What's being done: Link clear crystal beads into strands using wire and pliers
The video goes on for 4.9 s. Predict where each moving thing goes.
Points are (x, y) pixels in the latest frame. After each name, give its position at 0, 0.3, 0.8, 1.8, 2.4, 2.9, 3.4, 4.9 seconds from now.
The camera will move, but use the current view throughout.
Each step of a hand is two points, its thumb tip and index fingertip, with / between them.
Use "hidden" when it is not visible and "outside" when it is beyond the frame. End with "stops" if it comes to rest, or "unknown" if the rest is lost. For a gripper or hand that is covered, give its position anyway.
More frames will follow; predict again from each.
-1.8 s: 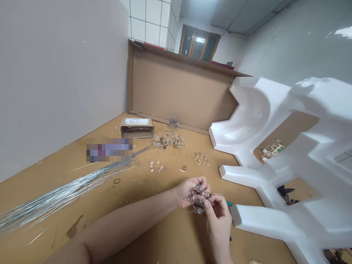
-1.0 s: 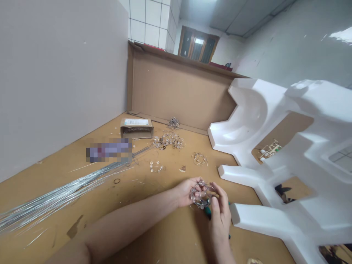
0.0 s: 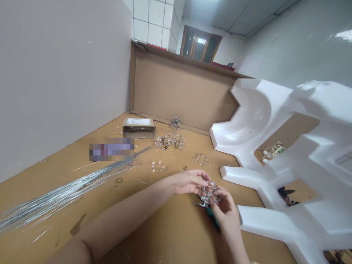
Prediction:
crystal bead wire ring: (210, 194) (222, 197) (223, 198) (224, 200) (215, 200) (220, 190) stops
crystal bead wire ring: (202, 159) (202, 159) (202, 159) (202, 159) (202, 159) (202, 159) (205, 160) (196, 166)
left hand: (209, 185)/(210, 180) (209, 182)/(212, 181) (209, 181)/(209, 180) (214, 199)/(212, 190) (214, 206)/(230, 194) (194, 158)/(198, 152) (200, 162)/(210, 156) (197, 162)/(202, 162)
right hand: (212, 199)/(215, 195) (225, 199)/(225, 193) (226, 200)/(227, 197) (223, 200)/(224, 197) (217, 198)/(214, 193) (226, 192)/(223, 190) stops

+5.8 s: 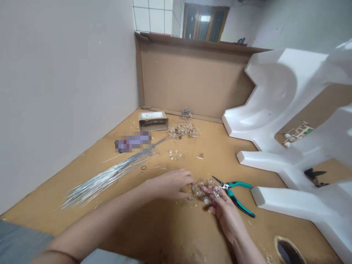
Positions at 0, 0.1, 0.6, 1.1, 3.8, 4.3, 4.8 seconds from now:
crystal bead wire ring: (210, 191) (211, 195) (211, 207) (213, 217) (205, 199) stops
crystal bead wire ring: (190, 194) (187, 194) (184, 187) stops
crystal bead wire ornament: (177, 132) (177, 132) (177, 132) (177, 132) (177, 132) (189, 129) (207, 130)
left hand: (190, 194)/(195, 190) (191, 188)/(194, 188) (197, 202)/(196, 205) (203, 211)/(204, 215) (208, 124)/(206, 120) (180, 134)/(186, 127) (207, 127)/(209, 125)
right hand: (211, 192)/(211, 188) (213, 195)/(213, 191) (211, 219)/(219, 203) (213, 227)/(213, 204) (226, 175)/(228, 168) unknown

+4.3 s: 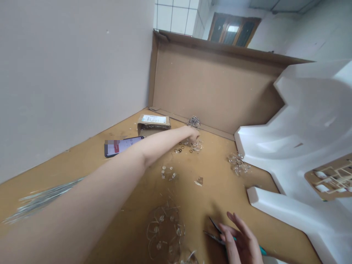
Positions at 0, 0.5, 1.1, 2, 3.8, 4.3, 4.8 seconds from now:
crystal bead wire ornament: (193, 144) (215, 148) (246, 221) (248, 203) (249, 211) (255, 210) (262, 214)
left hand: (177, 153)/(187, 145) (215, 146)/(218, 144) (229, 217)/(239, 207) (226, 195)/(243, 196) (236, 209)/(229, 172) (229, 229)/(228, 178) (243, 231)/(241, 178)

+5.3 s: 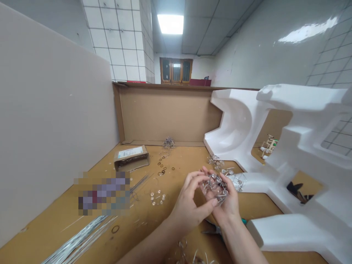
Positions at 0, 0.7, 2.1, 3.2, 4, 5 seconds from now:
crystal bead wire ornament: (217, 187) (214, 191) (202, 178) (204, 188) (205, 186) (209, 184)
left hand: (213, 204)/(212, 181) (210, 204)/(209, 196) (185, 174)/(191, 172) (195, 187)/(189, 187) (191, 176)/(191, 176) (195, 188)/(195, 172)
right hand: (220, 173)/(214, 171) (214, 176)/(211, 175) (217, 176)/(217, 174) (214, 191)/(216, 192) (219, 178)/(216, 181) (221, 176)/(221, 180)

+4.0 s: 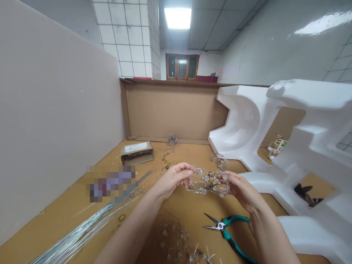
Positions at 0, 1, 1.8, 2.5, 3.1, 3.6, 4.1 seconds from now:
left hand: (195, 172)/(195, 172) (199, 184)/(198, 168) (198, 184)/(203, 172) (199, 189)/(205, 174) (197, 183)/(198, 183) (192, 180)/(193, 179) (193, 182)/(198, 187)
right hand: (223, 175)/(220, 178) (225, 173)/(225, 177) (226, 172)/(228, 179) (228, 172)/(230, 180) (225, 175)/(225, 179) (223, 175)/(229, 183) (221, 176)/(228, 183)

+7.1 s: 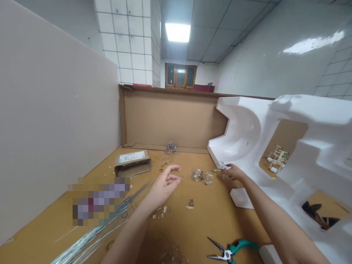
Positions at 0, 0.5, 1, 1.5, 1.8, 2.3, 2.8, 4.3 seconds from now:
crystal bead wire ornament: (223, 171) (195, 184) (201, 185) (202, 185) (199, 186) (201, 190) (203, 190) (216, 213)
left hand: (181, 179)/(180, 170) (191, 193)/(186, 168) (189, 194)/(187, 174) (189, 194)/(193, 177) (186, 188)/(184, 180) (186, 193)/(183, 187) (188, 196)/(188, 190) (204, 204)/(212, 206)
right hand: (223, 168)/(223, 167) (199, 194)/(193, 175) (205, 193)/(204, 171) (203, 192)/(206, 172) (212, 184)/(207, 173) (217, 193)/(221, 191) (218, 191)/(223, 191) (222, 203)/(227, 203)

